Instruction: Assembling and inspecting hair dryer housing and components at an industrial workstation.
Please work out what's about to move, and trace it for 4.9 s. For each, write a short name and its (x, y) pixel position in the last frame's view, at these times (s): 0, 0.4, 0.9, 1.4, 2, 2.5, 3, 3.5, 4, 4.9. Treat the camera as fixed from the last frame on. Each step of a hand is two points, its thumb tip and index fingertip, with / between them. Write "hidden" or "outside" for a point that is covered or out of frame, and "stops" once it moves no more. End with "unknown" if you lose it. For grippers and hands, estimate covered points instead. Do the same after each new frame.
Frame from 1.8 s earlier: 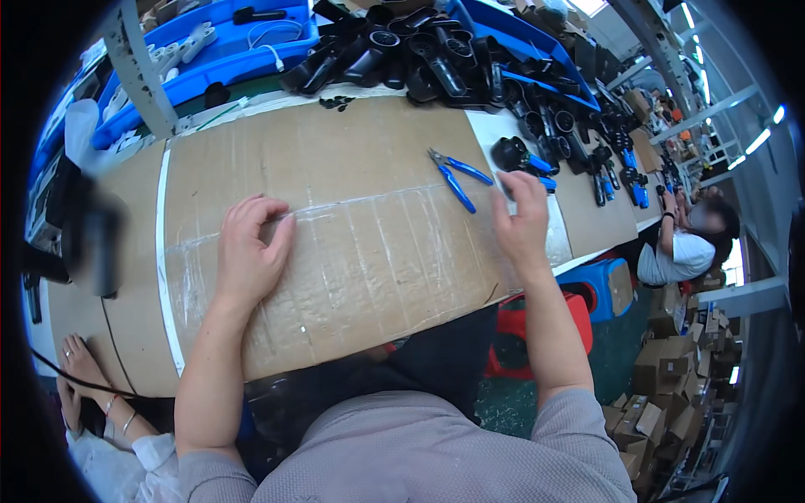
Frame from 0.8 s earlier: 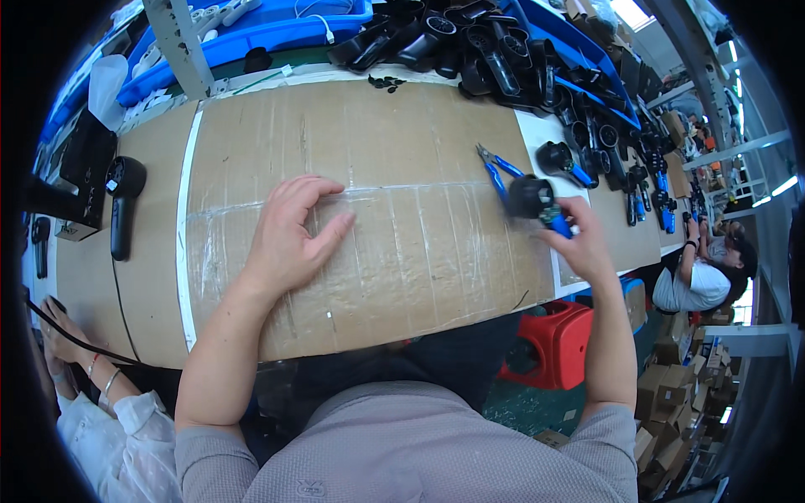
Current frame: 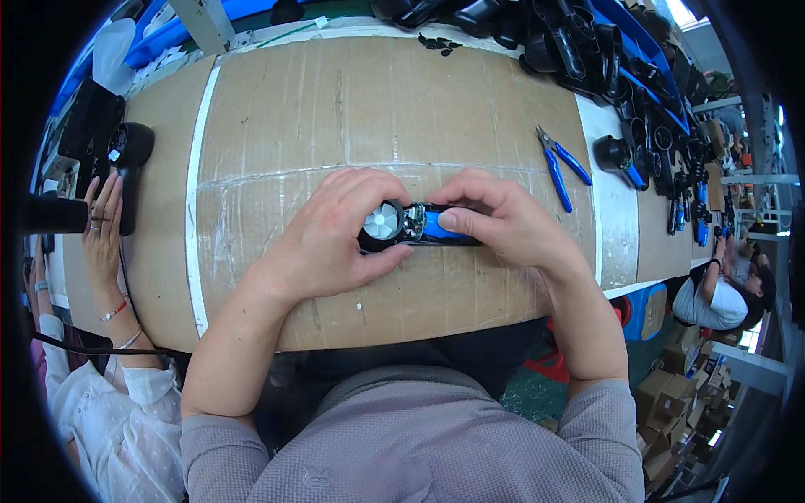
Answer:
black fan body with blue battery: (419, 225) (418, 225) (411, 233) (406, 234) (407, 239) (413, 230) (417, 236) (417, 237) (421, 256) (416, 253)
black fan cover with grille: hidden hidden hidden hidden hidden hidden outside (501, 1) (495, 188) (490, 196)
left hand: (394, 248)/(403, 207) (388, 248)/(399, 207) (398, 246)/(411, 213) (401, 246)/(409, 216) (397, 251)/(405, 215) (405, 247)/(412, 207) (407, 249)/(411, 223) (402, 251)/(409, 223) (400, 261)/(409, 235) (366, 276)/(392, 196)
right hand: (444, 226)/(434, 208) (439, 221)/(431, 211) (434, 227)/(427, 216) (415, 230)/(427, 223) (427, 232)/(432, 224) (429, 230)/(432, 222) (461, 45)/(471, 34) (516, 34)/(513, 13) (524, 246)/(528, 209) (504, 241)/(516, 208)

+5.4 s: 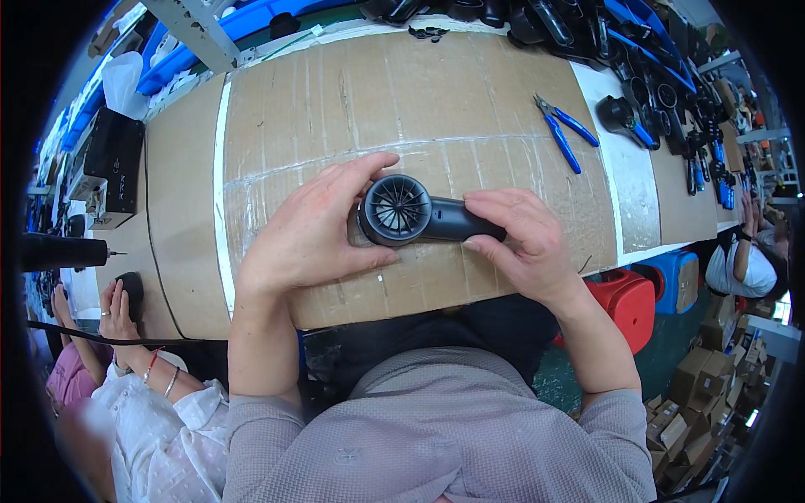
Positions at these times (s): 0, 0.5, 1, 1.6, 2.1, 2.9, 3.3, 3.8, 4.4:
black fan body with blue battery: (421, 234) (423, 232) (423, 234) (420, 241) (423, 264) (449, 266) (453, 265) (453, 253) (473, 267)
black fan cover with grille: (428, 215) (427, 217) (427, 218) (423, 226) (426, 246) (456, 252) (462, 250) (468, 239) (495, 255)
left hand: (382, 253)/(392, 161) (378, 255)/(394, 173) (379, 258)/(393, 182) (386, 261)/(387, 191) (401, 293)/(384, 218) (436, 281)/(444, 228) (437, 272)/(450, 233) (436, 268)/(446, 231) (454, 290)/(457, 256)
right hand: (472, 243)/(464, 205) (467, 245)/(460, 208) (467, 246)/(459, 209) (462, 247)/(455, 217) (470, 264)/(466, 229) (469, 268)/(466, 238) (465, 267)/(464, 238) (478, 246)/(476, 226) (558, 182)/(526, 224)

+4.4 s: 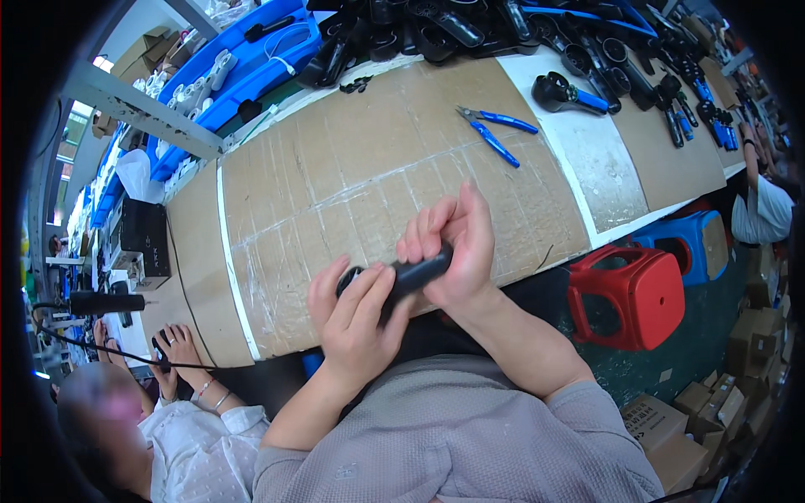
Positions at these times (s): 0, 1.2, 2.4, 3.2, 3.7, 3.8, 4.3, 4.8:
black fan body with blue battery: (405, 280) (345, 313) (390, 288) (385, 287) (393, 291) (399, 290) (392, 277) (355, 294)
black fan cover with grille: (405, 268) (372, 302) (384, 271) (381, 267) (386, 270) (390, 273) (385, 257) (353, 260)
left hand: (404, 303)/(391, 274) (294, 255)/(352, 238) (408, 298)/(366, 253) (413, 293)/(370, 250) (421, 294)/(376, 254) (421, 295)/(377, 253) (413, 284)/(374, 241) (401, 317)/(342, 233)
right hand: (473, 185)/(442, 233) (428, 378)/(440, 371) (418, 286)/(407, 259) (416, 282)/(401, 260) (403, 272)/(404, 260) (400, 269)/(413, 262) (392, 269)/(410, 258) (380, 298)/(358, 253)

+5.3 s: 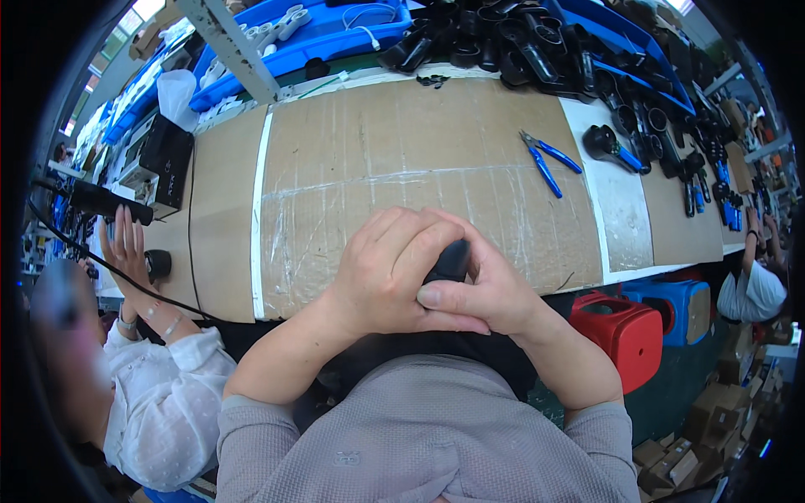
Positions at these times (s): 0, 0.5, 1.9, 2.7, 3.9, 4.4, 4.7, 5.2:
black fan body with blue battery: (447, 270) (429, 271) (399, 263) (433, 271) (409, 263) (416, 225) (412, 217) (402, 206)
black fan cover with grille: (454, 254) (439, 256) (421, 257) (448, 261) (430, 261) (410, 238) (410, 228) (400, 218)
left hand: (485, 315)/(461, 235) (471, 328)/(445, 241) (460, 312)/(426, 222) (478, 309)/(461, 234) (463, 306)/(431, 225) (381, 198)/(402, 184) (380, 192)/(404, 193) (372, 195)/(398, 182)
right hand: (420, 296)/(421, 220) (409, 291)/(410, 219) (424, 292)/(426, 225) (425, 291)/(422, 241) (423, 287)/(423, 238) (444, 251)/(435, 247) (437, 236)/(439, 216) (401, 230)/(417, 209)

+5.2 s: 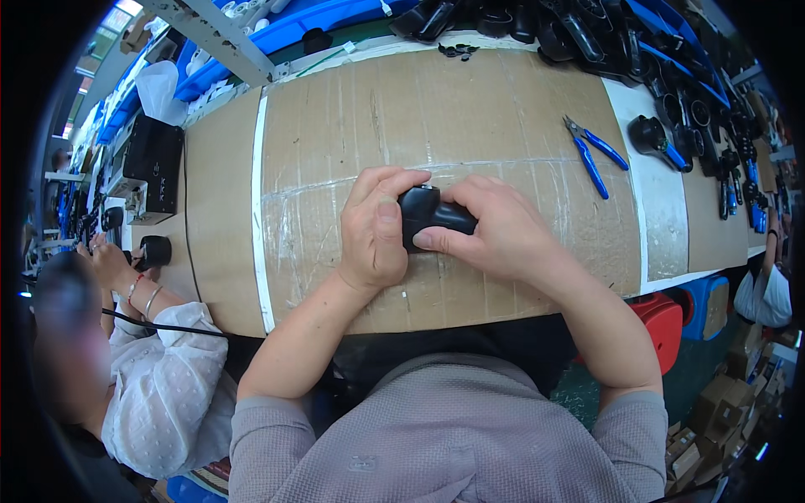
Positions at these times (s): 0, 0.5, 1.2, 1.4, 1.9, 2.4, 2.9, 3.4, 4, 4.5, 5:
black fan body with blue battery: (430, 209) (430, 201) (452, 217) (447, 214) (404, 189) (408, 174) (397, 164) (417, 225) (401, 189) (384, 188) (231, 177)
black fan cover with grille: (428, 223) (421, 214) (445, 227) (442, 225) (404, 174) (408, 161) (396, 184) (408, 236) (389, 208) (381, 180) (224, 174)
left hand: (395, 201)/(425, 180) (394, 192)/(420, 183) (402, 194)/(422, 186) (396, 189)/(417, 182) (353, 163)/(373, 135) (351, 160)/(362, 127) (342, 163)/(359, 134) (368, 189)/(407, 188) (371, 183)/(405, 179) (302, 165)/(337, 156) (186, 198)/(207, 191)
right hand: (429, 236)/(446, 207) (415, 239)/(448, 225) (454, 235)/(453, 203) (453, 231)/(452, 202) (433, 164)/(424, 166) (453, 143)/(427, 159) (440, 172)/(416, 170) (415, 212)/(406, 200) (402, 228)/(393, 197) (409, 207)/(399, 167) (424, 147)/(416, 145)

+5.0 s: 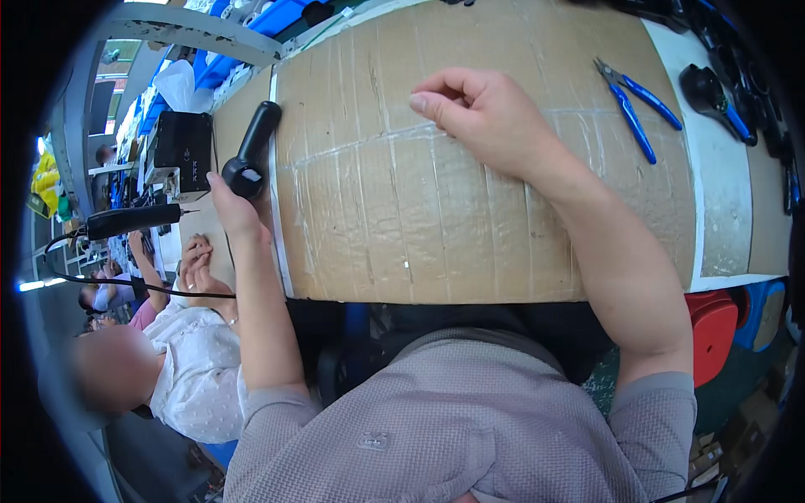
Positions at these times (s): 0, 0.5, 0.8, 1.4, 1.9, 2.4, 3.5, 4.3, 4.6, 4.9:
black fan body with blue battery: (714, 101) (714, 101) (714, 101) (714, 101) (714, 101) (714, 101) (429, 174) (431, 169) (435, 171) (439, 172)
black fan cover with grille: outside outside outside outside outside outside outside outside outside (550, 30)
left hand: (214, 176)/(237, 166) (366, 255)/(324, 207) (367, 262)/(335, 218) (347, 268)/(344, 255) (393, 278)/(394, 282) (460, 166)/(463, 180) (428, 191)/(416, 125) (430, 199)/(428, 129) unknown
right hand: (421, 106)/(419, 104) (424, 108)/(423, 106) (424, 107)/(424, 106) (421, 108)/(422, 110) (410, 115)/(410, 114) (652, 134)/(651, 104) (471, 181)/(463, 145) (595, 6)/(602, 3) outside (642, 26)/(626, 19)

